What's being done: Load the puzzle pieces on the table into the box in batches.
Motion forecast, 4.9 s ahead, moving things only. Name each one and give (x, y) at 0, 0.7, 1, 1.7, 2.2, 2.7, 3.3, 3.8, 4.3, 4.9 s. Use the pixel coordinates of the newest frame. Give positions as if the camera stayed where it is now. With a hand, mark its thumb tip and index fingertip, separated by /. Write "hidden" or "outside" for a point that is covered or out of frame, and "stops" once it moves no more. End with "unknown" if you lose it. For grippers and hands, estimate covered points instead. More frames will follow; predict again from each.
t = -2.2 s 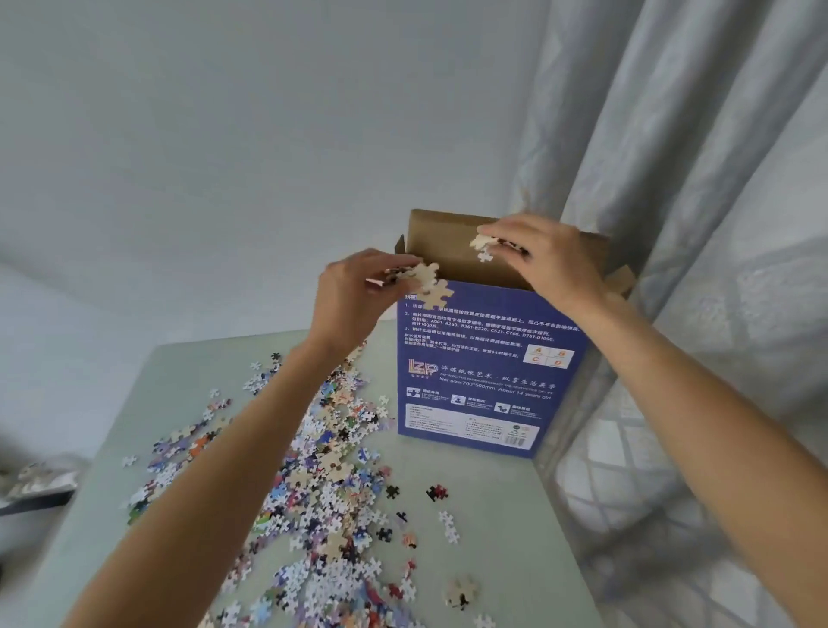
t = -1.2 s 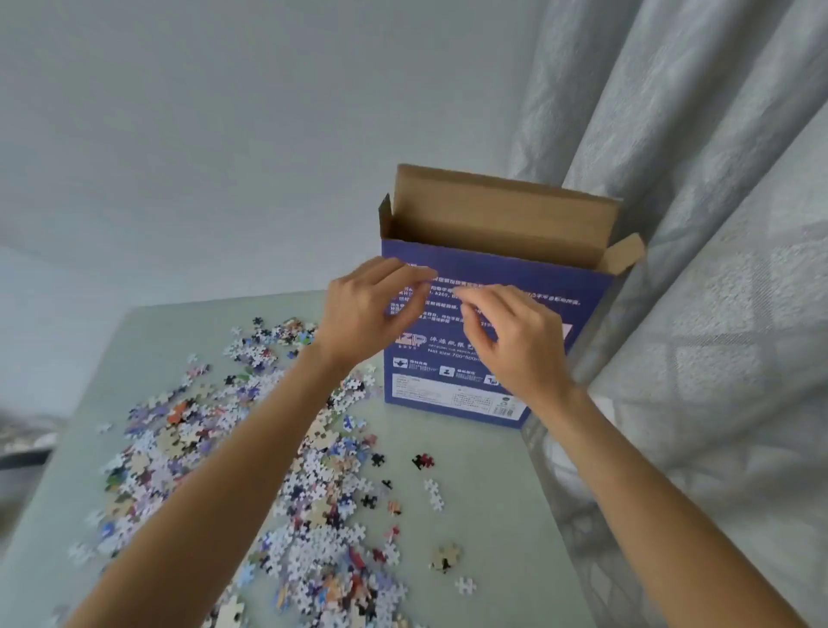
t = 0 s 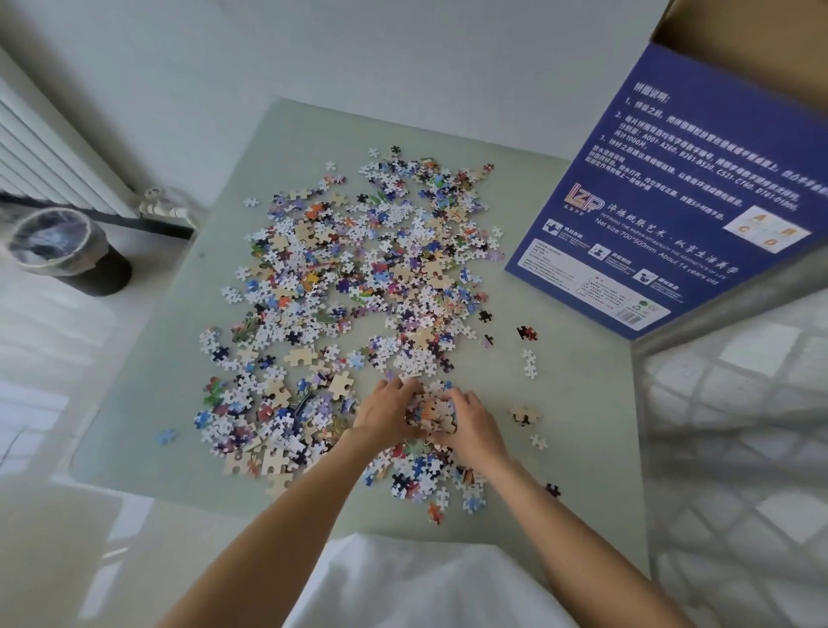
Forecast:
handful of white and blue puzzle pieces: (418, 409) (420, 404) (411, 396) (399, 364) (532, 183) outside hidden hidden hidden hidden
handful of white, blue and red puzzle pieces: (441, 413) (458, 413) (472, 406) (511, 359) outside (817, 71) hidden hidden hidden hidden
left hand: (428, 432)/(421, 388) (436, 412)/(424, 390) (424, 400)/(417, 384) (414, 368)/(409, 356) (544, 197)/(547, 172) outside (784, 40)/(768, 42) (547, 211)/(551, 213) (405, 412)/(396, 366) (384, 448)/(351, 376)
right hand: (428, 433)/(442, 394) (441, 419)/(444, 399) (456, 407)/(462, 402) (496, 363)/(497, 351) outside (763, 82)/(784, 41) (812, 60)/(808, 50) (598, 282)/(590, 271) (496, 428)/(512, 398) (440, 455)/(438, 388)

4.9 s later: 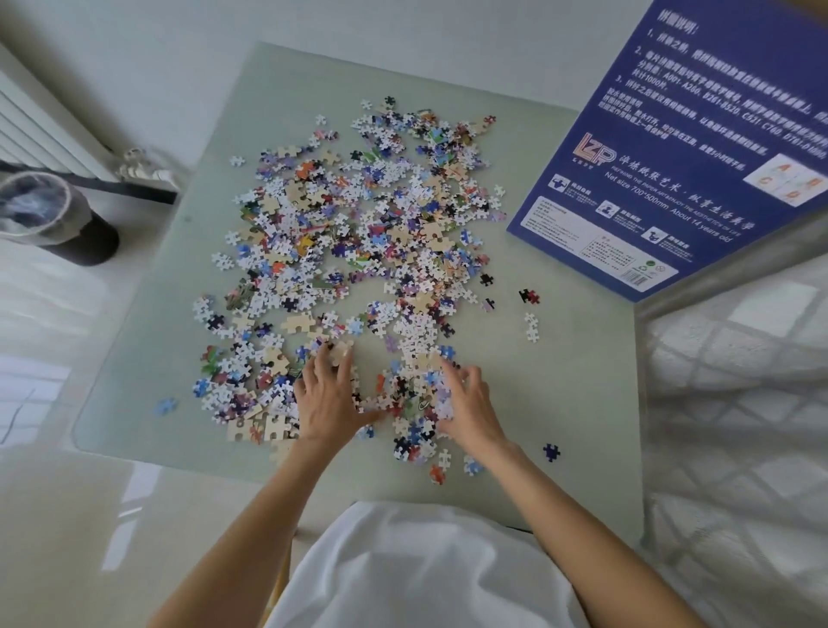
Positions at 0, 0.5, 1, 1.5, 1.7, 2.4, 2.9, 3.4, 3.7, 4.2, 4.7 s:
handful of greenish puzzle pieces: hidden hidden (396, 383) (401, 380) (396, 377) (375, 367) (442, 293) outside outside hidden hidden
handful of dark and tan puzzle pieces: hidden hidden (419, 378) (421, 379) (418, 381) (449, 362) (576, 266) outside hidden hidden hidden
left hand: (386, 413)/(350, 343) (416, 406)/(375, 333) (407, 395)/(393, 346) (410, 391)/(395, 349) (403, 386)/(393, 358) (385, 373)/(384, 353) (452, 301)/(464, 276) outside outside outside (435, 339)/(440, 316)
right hand: (442, 419)/(439, 353) (417, 402)/(403, 323) (421, 392)/(410, 340) (417, 392)/(417, 355) (405, 401)/(414, 355) (430, 371)/(445, 357) (548, 271)/(558, 261) outside outside outside (560, 395)/(560, 382)

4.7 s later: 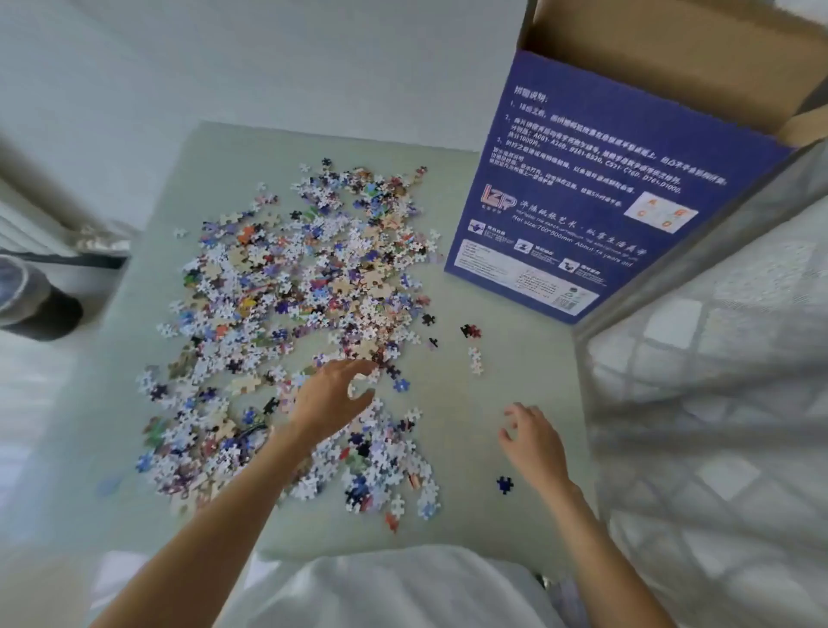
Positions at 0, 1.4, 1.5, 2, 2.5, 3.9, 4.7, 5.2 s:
handful of mostly white puzzle pieces: hidden (345, 424) (345, 424) (348, 419) (359, 406) (678, 44) hidden hidden
left hand: (374, 386)/(378, 362) (332, 453)/(320, 409) (333, 457)/(320, 411) (324, 452)/(309, 418) (316, 435)/(313, 421) (591, 48)/(617, 39) (587, 69)/(597, 64) (493, 159)/(508, 151)
right hand: (504, 427)/(504, 413) (348, 444)/(340, 398) (347, 444)/(344, 404) (346, 426)/(341, 404) (355, 412)/(351, 393) (650, 50)/(648, 21) (646, 39)/(664, 45) (536, 229)/(521, 221)

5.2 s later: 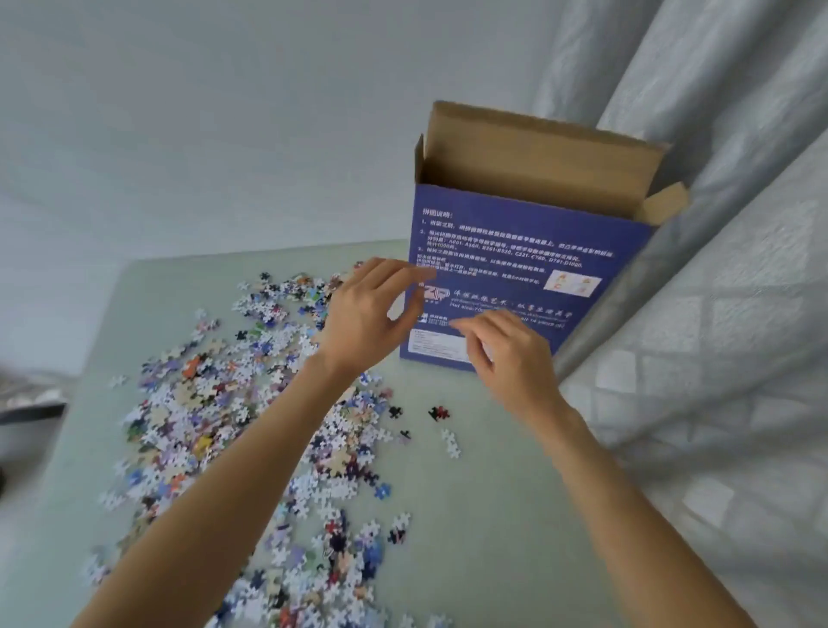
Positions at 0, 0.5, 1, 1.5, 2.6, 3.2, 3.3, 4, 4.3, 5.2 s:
stack of tan puzzle pieces: hidden hidden (319, 419) (328, 442) (337, 434) (314, 444) (316, 450) (445, 207) (501, 160) hidden
handful of tan and lilac puzzle pieces: hidden hidden (340, 411) (349, 434) (353, 427) (386, 428) (393, 437) (565, 158) (566, 161) hidden
left hand: (417, 281)/(429, 271) (317, 488)/(289, 443) (346, 465)/(306, 397) (336, 465)/(322, 425) (343, 442)/(335, 413) (317, 449)/(317, 430) (320, 455)/(319, 437) (453, 216)/(449, 190) (505, 165)/(503, 141) (503, 186)/(511, 170)
right hand: (471, 328)/(456, 323) (416, 434)/(435, 402) (335, 436)/(335, 376) (347, 454)/(343, 411) (348, 429)/(337, 412) (381, 436)/(373, 422) (387, 444)/(377, 429) (578, 129)/(563, 112) (574, 165)/(552, 144) (556, 175)/(548, 179)

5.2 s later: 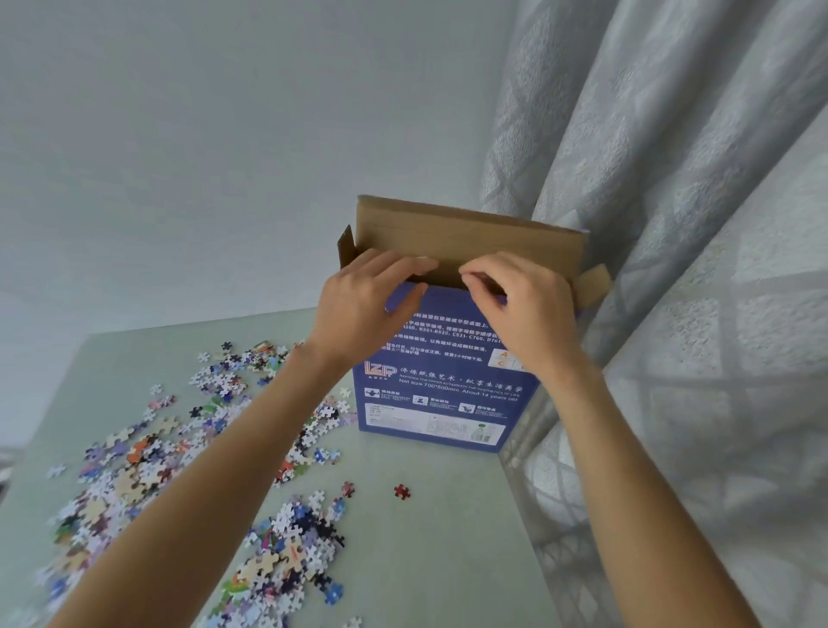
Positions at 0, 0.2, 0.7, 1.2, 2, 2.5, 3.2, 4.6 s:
pile of loose puzzle pieces: (201, 479) (201, 479) (201, 479) (218, 531) (222, 511) (217, 521) (216, 500) (217, 497)
left hand: (421, 278)/(428, 262) (400, 373)/(410, 357) outside/(288, 626) outside outside outside (271, 609)/(267, 547) (273, 555)/(264, 517)
right hand: (470, 268)/(465, 271) (435, 406)/(434, 404) outside outside outside/(341, 611) outside (369, 527)/(390, 497) (276, 564)/(293, 520)

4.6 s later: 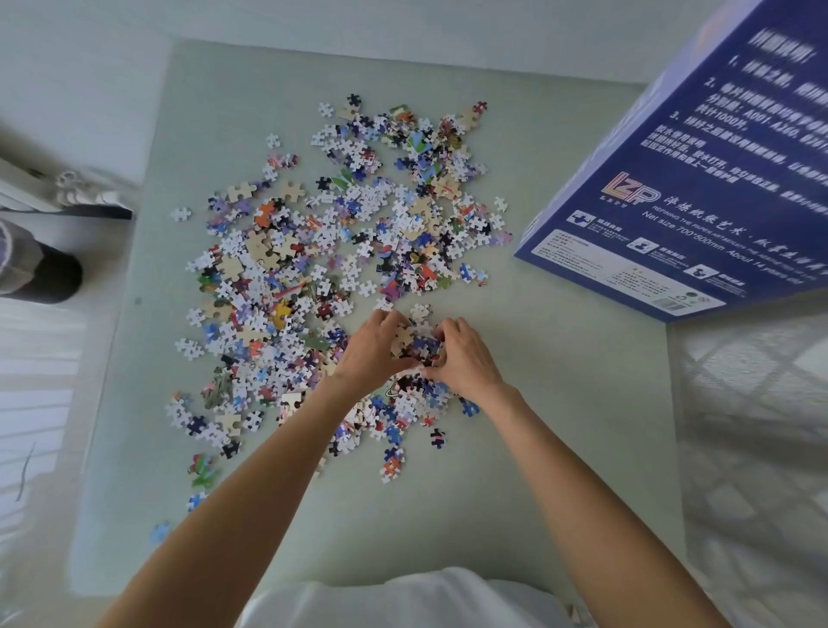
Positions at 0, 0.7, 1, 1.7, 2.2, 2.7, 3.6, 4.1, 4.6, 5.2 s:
handful of blue and tan puzzle pieces: (405, 343) (381, 351) (445, 325) outside outside hidden hidden hidden hidden hidden
handful of white and purple puzzle pieces: (428, 347) (465, 358) (581, 351) outside hidden hidden hidden hidden hidden hidden
handful of tan and white puzzle pieces: hidden hidden hidden hidden hidden hidden (357, 404) (344, 390) (339, 390) (329, 388)
handful of white and pink puzzle pieces: hidden hidden hidden hidden hidden hidden (393, 389) (378, 381) (377, 378) (430, 365)
left hand: (418, 359)/(406, 321) (392, 355)/(385, 339) (449, 337)/(441, 311) outside outside (773, 145)/(782, 136) (393, 426)/(337, 365) (363, 414)/(337, 366) (341, 404)/(340, 380) (338, 391)/(335, 371)
right hand: (419, 367)/(436, 331) (451, 369)/(462, 344) (552, 367)/(561, 341) outside outside outside (388, 410)/(391, 342) (385, 412)/(370, 354) (380, 389)/(367, 364) (418, 377)/(419, 362)

